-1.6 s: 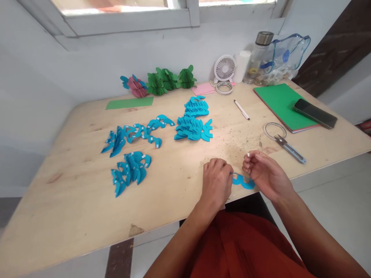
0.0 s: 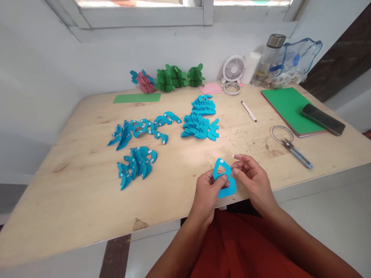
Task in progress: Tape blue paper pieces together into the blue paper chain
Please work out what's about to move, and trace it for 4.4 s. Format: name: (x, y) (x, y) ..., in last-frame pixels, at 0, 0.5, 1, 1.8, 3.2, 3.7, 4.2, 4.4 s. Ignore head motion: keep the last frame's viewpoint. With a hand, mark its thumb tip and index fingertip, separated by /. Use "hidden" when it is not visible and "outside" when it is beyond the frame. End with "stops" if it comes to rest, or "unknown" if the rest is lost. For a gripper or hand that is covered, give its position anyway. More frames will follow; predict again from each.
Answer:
blue paper cutout: (225, 178) (221, 174) (220, 173) (221, 173) (217, 172) stops
small white tape square: (233, 156) (226, 170) (225, 169) (224, 169) stops
left hand: (228, 176)/(227, 180) (225, 172)/(226, 176) (223, 172)/(224, 176) (224, 172)/(225, 174) (223, 171)/(222, 171) (223, 172)/(219, 171) (222, 173)/(217, 169) (222, 173)/(217, 167)
right hand: (234, 169)/(234, 158) (237, 178)/(226, 169) (233, 177)/(224, 169) (234, 176)/(224, 169) (234, 183)/(224, 170) stops

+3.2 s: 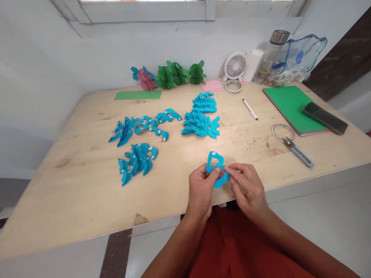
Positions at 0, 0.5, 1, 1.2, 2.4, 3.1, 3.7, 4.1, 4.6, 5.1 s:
blue paper cutout: (217, 169) (217, 169) (216, 170) (216, 170) (220, 169) (221, 170) stops
right hand: (234, 180)/(224, 168) (235, 180)/(224, 168) (235, 181)/(223, 170) (234, 180)/(223, 170) (225, 167)/(226, 174) (227, 170)/(228, 175) (227, 171)/(229, 175) (228, 169)/(229, 172) (228, 173)/(229, 175) (228, 170)/(227, 178)

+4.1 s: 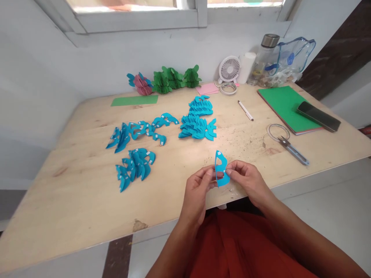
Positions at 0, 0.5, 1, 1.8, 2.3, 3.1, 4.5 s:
left hand: (214, 169)/(221, 169) (222, 173)/(223, 176) (221, 172)/(222, 177) (226, 179)/(214, 161) (225, 178)/(217, 163) (225, 177)/(224, 179) (222, 177)/(222, 178)
right hand: (225, 170)/(227, 173) (225, 174)/(226, 176) (225, 171)/(224, 179) (226, 172)/(225, 178) (227, 172)/(226, 178) (227, 175)/(226, 181) (226, 178)/(223, 178)

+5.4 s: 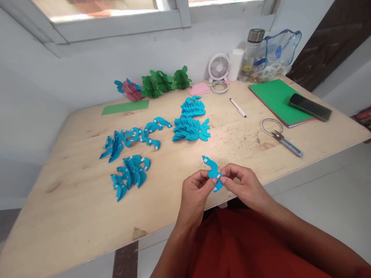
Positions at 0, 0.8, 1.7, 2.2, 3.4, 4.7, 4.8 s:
left hand: (219, 178)/(217, 180) (219, 179)/(217, 180) (218, 182)/(217, 181) (219, 181)/(217, 182) (213, 183)/(216, 178) (216, 179)/(216, 169) (216, 178)/(217, 171)

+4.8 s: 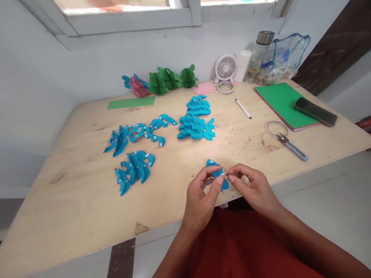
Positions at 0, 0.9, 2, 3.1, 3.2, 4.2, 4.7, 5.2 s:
blue paper cutout: (219, 172) (227, 180) (223, 174) (216, 171) (216, 171) (226, 175) (226, 179) (225, 180)
left hand: (222, 177)/(222, 171) (231, 185)/(228, 170) (226, 184)/(210, 157) (225, 180)/(224, 182) (226, 180)/(224, 183) (235, 182)/(231, 190) (234, 186)/(228, 194) (231, 187)/(225, 196)
right hand: (229, 177)/(228, 181) (231, 174)/(231, 179) (233, 179)/(224, 180) (230, 177)/(225, 176) (230, 176)/(227, 177) (236, 186)/(239, 183) (237, 187)/(242, 188) (238, 193)/(242, 186)

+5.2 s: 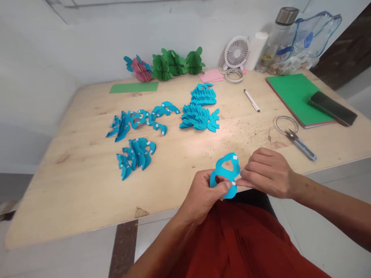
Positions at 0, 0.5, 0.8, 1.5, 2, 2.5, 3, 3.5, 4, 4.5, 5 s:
blue paper cutout: (226, 175) (226, 169) (229, 169) (228, 168) (228, 168) (226, 170) (224, 170) (222, 169) (223, 171) (219, 171) (165, 156)
left hand: (232, 183)/(226, 191) (230, 178)/(228, 187) (230, 179)/(231, 187) (227, 176)/(229, 181) (222, 182)/(228, 174) (222, 171)/(227, 173) (227, 174)/(227, 177) (226, 173)/(225, 175) (223, 171)/(223, 177) (216, 170)/(217, 177) (157, 158)/(158, 159)
right hand: (240, 189)/(244, 182) (240, 176)/(237, 180) (234, 178)/(235, 181) (230, 176)/(234, 178) (231, 177)/(235, 180) (229, 179)/(232, 180) (226, 178)/(228, 180) (226, 175)/(226, 179) (225, 176)/(228, 181) (218, 175)/(220, 183) (223, 169)/(219, 168)

